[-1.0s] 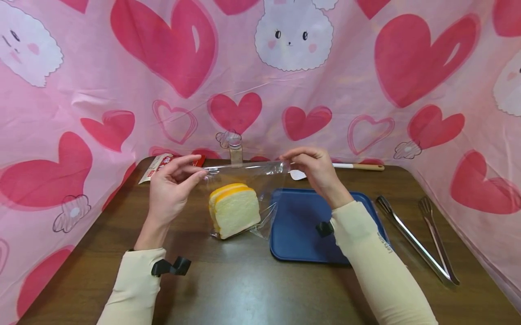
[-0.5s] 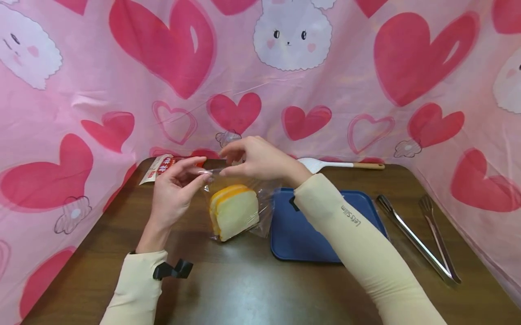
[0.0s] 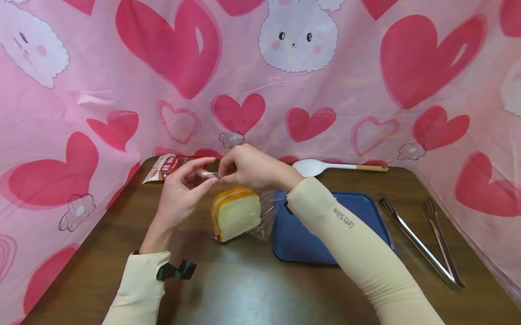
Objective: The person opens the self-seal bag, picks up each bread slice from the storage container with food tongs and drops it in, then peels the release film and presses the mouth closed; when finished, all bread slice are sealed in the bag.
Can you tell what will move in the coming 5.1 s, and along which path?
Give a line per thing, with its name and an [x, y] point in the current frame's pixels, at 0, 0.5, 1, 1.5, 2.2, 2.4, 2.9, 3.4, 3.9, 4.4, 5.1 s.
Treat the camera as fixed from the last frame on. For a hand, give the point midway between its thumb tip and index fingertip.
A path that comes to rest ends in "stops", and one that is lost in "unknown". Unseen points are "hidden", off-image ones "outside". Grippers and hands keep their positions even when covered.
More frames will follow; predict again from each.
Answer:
clear self-seal bag with bread slices: [240, 207] [240, 207] [239, 207] [239, 207] [241, 205] [240, 203] [239, 202] [234, 204] [234, 212] [232, 219] [231, 219]
left hand: [214, 170] [212, 171] [207, 172] [205, 173] [207, 204] [207, 205] [203, 200] [199, 194] [203, 199] [205, 205] [203, 208]
right hand: [220, 184] [245, 182] [272, 181] [282, 178] [278, 175] [278, 175] [272, 208] [269, 210] [267, 217] [265, 226] [267, 226]

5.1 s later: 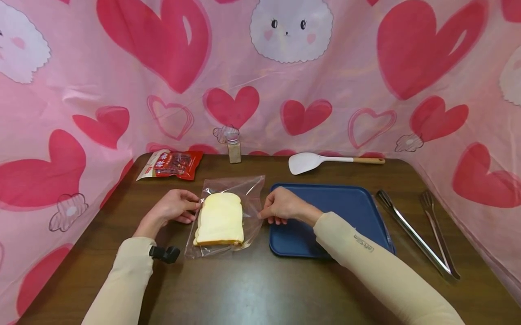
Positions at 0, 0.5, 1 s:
right hand: [262, 221] [259, 244] [262, 249]

